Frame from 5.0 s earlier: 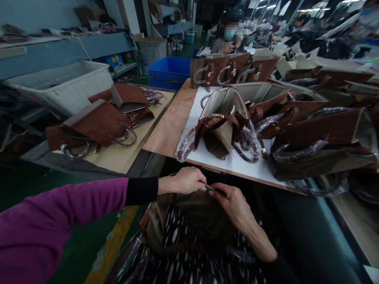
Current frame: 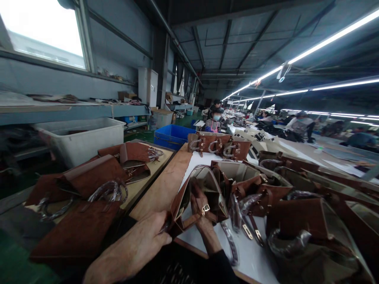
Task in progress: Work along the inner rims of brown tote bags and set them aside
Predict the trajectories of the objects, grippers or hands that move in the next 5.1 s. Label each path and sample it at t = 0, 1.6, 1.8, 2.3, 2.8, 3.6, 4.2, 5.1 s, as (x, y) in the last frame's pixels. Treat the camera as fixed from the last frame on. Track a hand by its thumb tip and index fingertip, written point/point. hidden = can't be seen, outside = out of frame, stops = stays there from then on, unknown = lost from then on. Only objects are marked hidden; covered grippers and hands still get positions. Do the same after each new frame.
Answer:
brown tote bag with olive lining: (198, 204) outside outside outside outside outside outside outside
left hand: (165, 238)/(165, 239) (174, 224)/(192, 224) (164, 283)/outside outside outside outside/(195, 261) outside outside
right hand: (189, 195)/(187, 185) outside/(229, 275) outside outside outside outside outside outside

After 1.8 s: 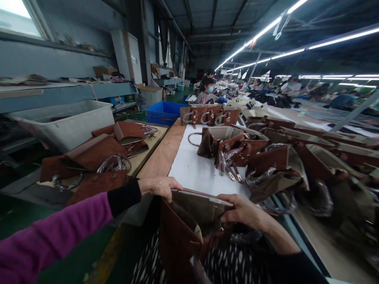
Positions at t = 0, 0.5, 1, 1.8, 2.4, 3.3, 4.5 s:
brown tote bag with olive lining: (192, 229) (176, 242) (177, 252) (176, 244) (184, 240) (185, 240) (182, 242)
left hand: (170, 203)/(184, 203) (154, 215)/(162, 213) (179, 220)/(189, 209) (176, 212)/(191, 191) (173, 216)/(185, 210) (185, 218)/(183, 224) (188, 221)/(188, 230)
right hand: (225, 222)/(216, 212) (202, 230)/(194, 221) (200, 235)/(194, 227) (193, 234)/(189, 230) (203, 231)/(200, 227) (202, 222)/(201, 223) (200, 218)/(196, 217)

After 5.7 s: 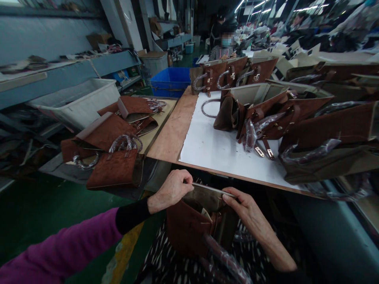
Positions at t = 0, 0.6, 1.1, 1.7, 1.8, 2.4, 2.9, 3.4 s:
left hand: (190, 186)/(189, 190) (190, 184)/(191, 186) (190, 184)/(191, 186) (193, 187)/(196, 189) (193, 188)/(196, 191) stops
right hand: (224, 195)/(218, 195) (223, 194)/(219, 198) (224, 194)/(217, 195) (226, 197)/(219, 198) (227, 200)/(221, 200) (228, 204)/(225, 196) (229, 197)/(227, 201) (228, 200)/(222, 188)

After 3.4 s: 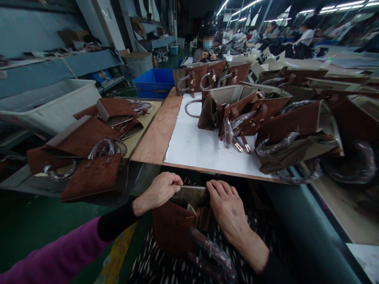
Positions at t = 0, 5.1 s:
brown tote bag with olive lining: (182, 222) (191, 227)
left hand: (177, 189)/(181, 192) (197, 190)/(196, 189)
right hand: (211, 195)/(205, 184) (222, 198)/(216, 202)

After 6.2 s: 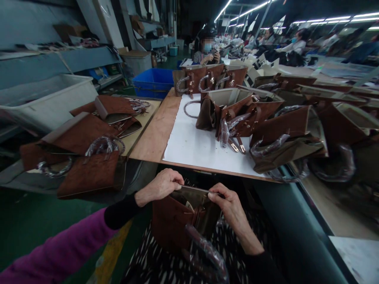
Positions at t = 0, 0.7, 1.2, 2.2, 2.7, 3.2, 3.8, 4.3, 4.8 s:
brown tote bag with olive lining: (184, 221) (171, 221) (175, 218) (169, 236) (173, 225) (177, 230) stops
left hand: (180, 188)/(183, 190) (175, 184)/(179, 183) (183, 245)/(147, 195) (136, 220)/(154, 211) (159, 194)/(174, 183) (188, 192)/(197, 190) (190, 190)/(192, 190) stops
right hand: (211, 194)/(210, 199) (184, 188)/(180, 191) (180, 181)/(182, 188) (207, 198)/(204, 200) (207, 195)/(201, 196) (209, 196)/(201, 197) (207, 195)/(202, 195) (204, 195)/(200, 193) (205, 192)/(204, 194)

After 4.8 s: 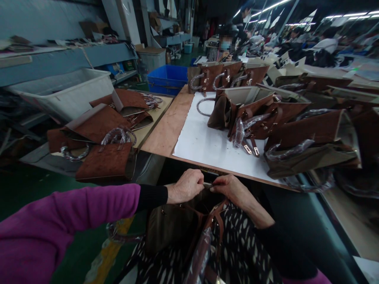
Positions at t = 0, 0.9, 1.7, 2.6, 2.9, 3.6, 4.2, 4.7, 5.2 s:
brown tote bag with olive lining: (185, 223) (185, 222) (184, 221) (184, 221) (184, 221) (184, 220) (183, 221) (182, 215) (178, 218)
left hand: (201, 186)/(200, 189) (201, 185)/(201, 187) (200, 191)/(203, 184) (203, 187)/(203, 189) (194, 196)/(198, 182) (168, 204)/(170, 200) (168, 193)/(169, 202) (167, 182)/(161, 193) (169, 188)/(174, 189)
right hand: (213, 190)/(212, 193) (214, 190)/(212, 191) (211, 189)/(209, 188) (212, 187)/(212, 189) (206, 194)/(199, 188) (204, 189)/(201, 191) (203, 189)/(202, 192) (207, 183)/(204, 185) (202, 191)/(199, 192)

